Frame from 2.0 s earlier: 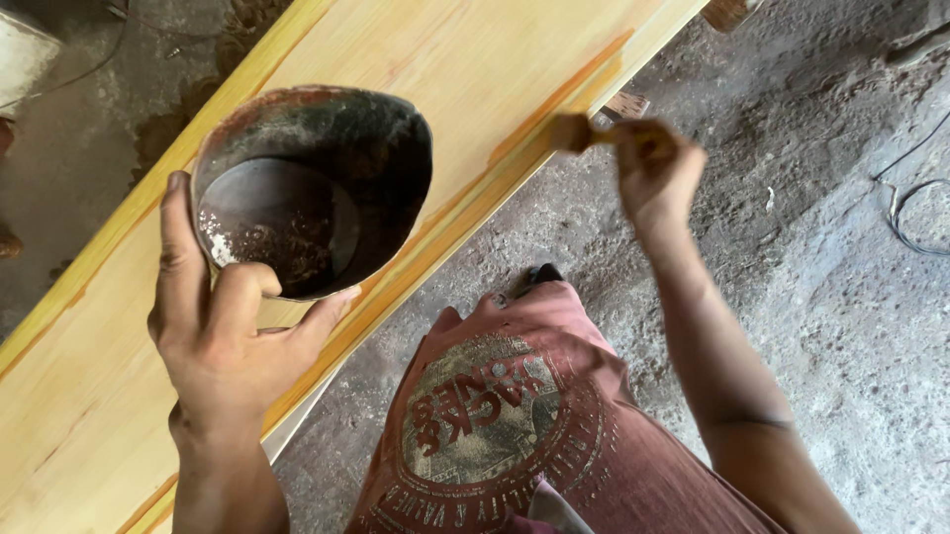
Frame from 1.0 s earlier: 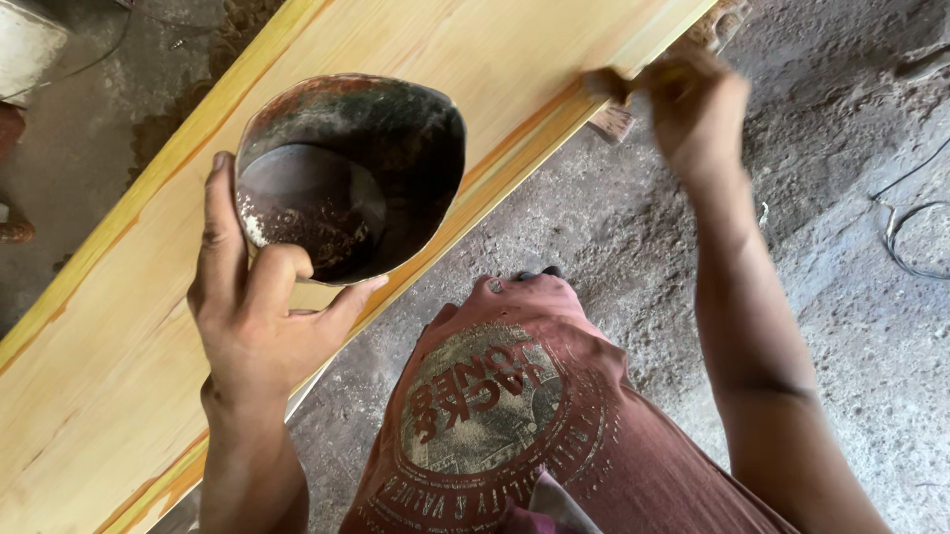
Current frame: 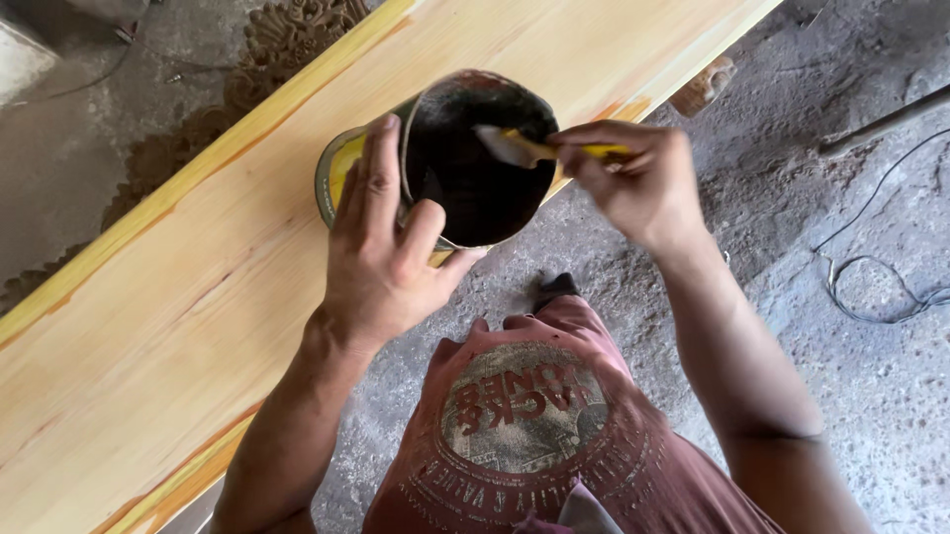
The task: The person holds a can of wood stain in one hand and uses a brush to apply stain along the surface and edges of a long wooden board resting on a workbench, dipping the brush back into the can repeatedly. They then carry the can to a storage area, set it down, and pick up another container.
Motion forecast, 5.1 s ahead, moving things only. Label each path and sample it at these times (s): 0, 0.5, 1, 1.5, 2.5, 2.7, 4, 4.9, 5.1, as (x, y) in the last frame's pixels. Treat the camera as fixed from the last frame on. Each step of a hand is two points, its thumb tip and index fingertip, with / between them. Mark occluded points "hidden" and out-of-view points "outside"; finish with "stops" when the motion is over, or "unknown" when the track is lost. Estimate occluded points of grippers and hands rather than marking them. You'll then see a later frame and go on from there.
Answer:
open green and yellow stain can: (442, 163) (556, 79) (557, 61) (578, 58) (576, 61) (575, 63) (539, 116) (701, 133) (747, 92)
yellow-handled paintbrush: (549, 148) (747, 93) (635, 150) (627, 169) (685, 104) (729, 63) (620, 92) (797, 101) (857, 29)
left hand: (491, 236)/(432, 205) (559, 166)/(508, 140) (564, 154)/(521, 120) (579, 146)/(540, 113) (584, 149)/(551, 110) (588, 148)/(553, 112) (569, 190)/(517, 185) (721, 210)/(681, 193) (770, 167)/(737, 152)
right hand: (572, 152)/(559, 148) (773, 89)/(769, 89) (651, 148)/(645, 158) (667, 153)/(656, 157) (728, 93)/(724, 93) (747, 63)/(744, 61) (632, 84)/(613, 84) (847, 86)/(829, 86) (890, 22)/(887, 18)

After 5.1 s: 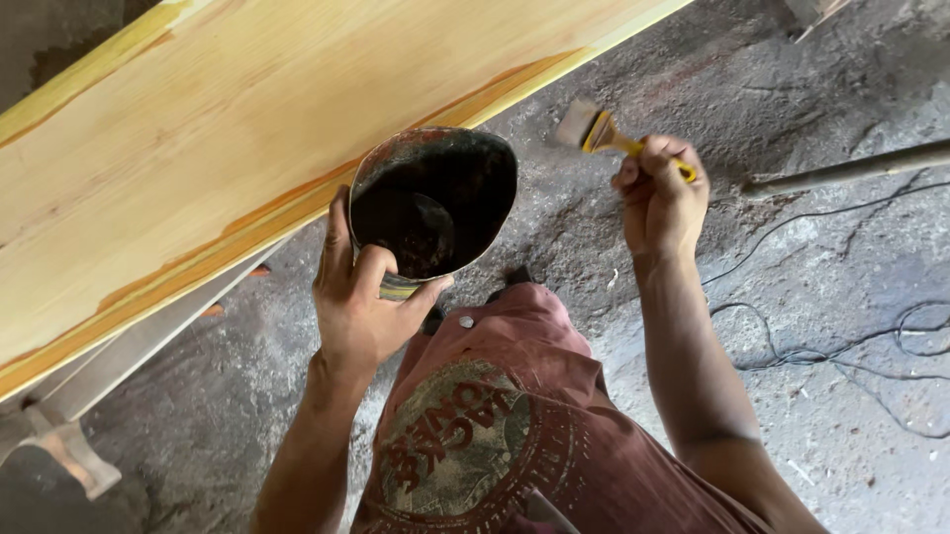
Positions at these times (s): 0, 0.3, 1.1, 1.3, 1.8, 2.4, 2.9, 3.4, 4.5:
open green and yellow stain can: (430, 208) (475, 194) (480, 214) (482, 216) (479, 222) (449, 228) (380, 291) (352, 316) (345, 285)
yellow-handled paintbrush: (623, 142) (608, 66) outside (676, 9) outside (682, 42) (561, 79) (405, 284) (450, 183)
left hand: (447, 275)/(388, 266) (492, 261)/(437, 252) (499, 277)/(452, 266) (501, 278)/(454, 266) (502, 282)/(450, 275) (477, 287)/(432, 291) (418, 335)/(369, 349) (384, 342)/(365, 370) (389, 334)/(338, 353)
right hand: (651, 145)/(648, 141) (624, 73)/(619, 62) outside outside/(684, 27) outside (673, 49)/(662, 41) (563, 106)/(555, 97) (435, 288)/(424, 291) (476, 192)/(468, 178)

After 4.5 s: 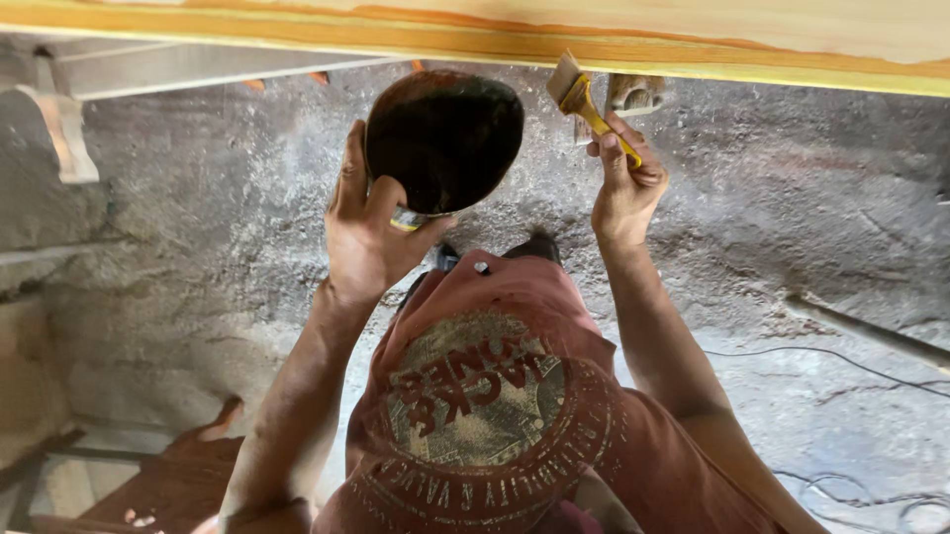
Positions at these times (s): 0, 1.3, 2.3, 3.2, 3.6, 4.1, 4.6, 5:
open green and yellow stain can: (442, 145) (228, 192) (184, 205) outside outside outside outside outside
yellow-handled paintbrush: (591, 113) (485, 90) (433, 65) outside outside outside outside outside
left hand: (451, 218)/(398, 205) (245, 242)/(192, 230) (210, 249)/(152, 244) (155, 70)/(72, 44) outside outside outside outside
right hand: (610, 139)/(610, 120) (490, 109)/(482, 100) (445, 79)/(435, 62) outside outside outside outside outside

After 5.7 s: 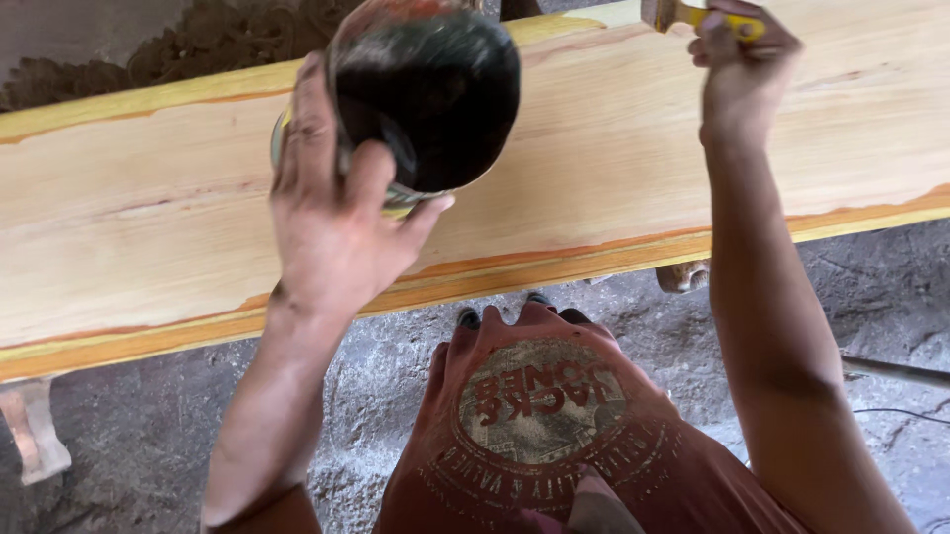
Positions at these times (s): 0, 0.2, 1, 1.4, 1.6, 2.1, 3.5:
open green and yellow stain can: (408, 104) (400, 118) (445, 126) (541, 112) (594, 98) (683, 76) (712, 80)
yellow-handled paintbrush: (698, 18) (653, 23) (688, 6) (726, 9) outside outside outside
left hand: (444, 194)/(381, 165) (423, 213)/(356, 199) (455, 219)/(397, 203) (537, 210)/(484, 187) (584, 195)/(539, 166) (653, 178)/(619, 145) (681, 179)/(648, 152)
right hand: (707, 15)/(702, 10) (638, 31)/(634, 28) (688, 29)/(675, 25) (736, 18)/(726, 20) (765, 12)/(756, 12) outside/(827, 2) outside

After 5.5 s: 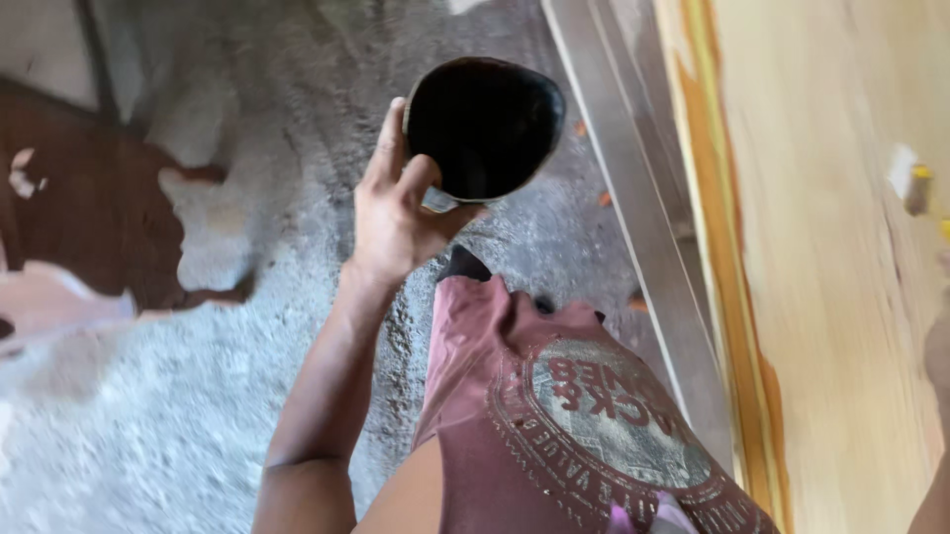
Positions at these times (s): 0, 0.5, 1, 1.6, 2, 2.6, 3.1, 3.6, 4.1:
open green and yellow stain can: (482, 131) (122, 106) outside outside outside hidden hidden hidden hidden
left hand: (476, 207)/(431, 180) (207, 171)/(146, 175) outside outside (164, 124)/(176, 149) outside outside outside outside

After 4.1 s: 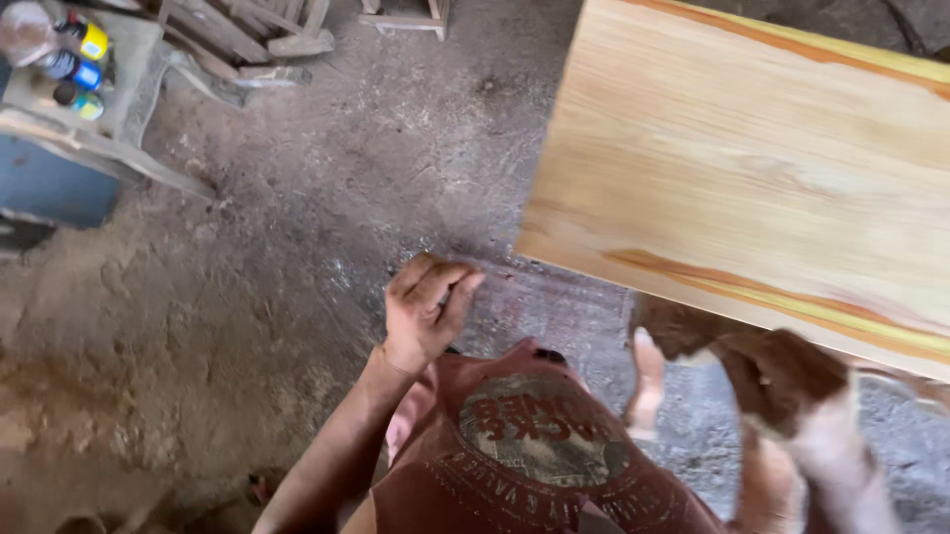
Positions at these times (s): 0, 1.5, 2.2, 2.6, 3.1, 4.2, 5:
left hand: (474, 276)/(468, 276) outside outside outside outside outside outside
right hand: (719, 357)/(726, 355) outside outside outside outside outside outside

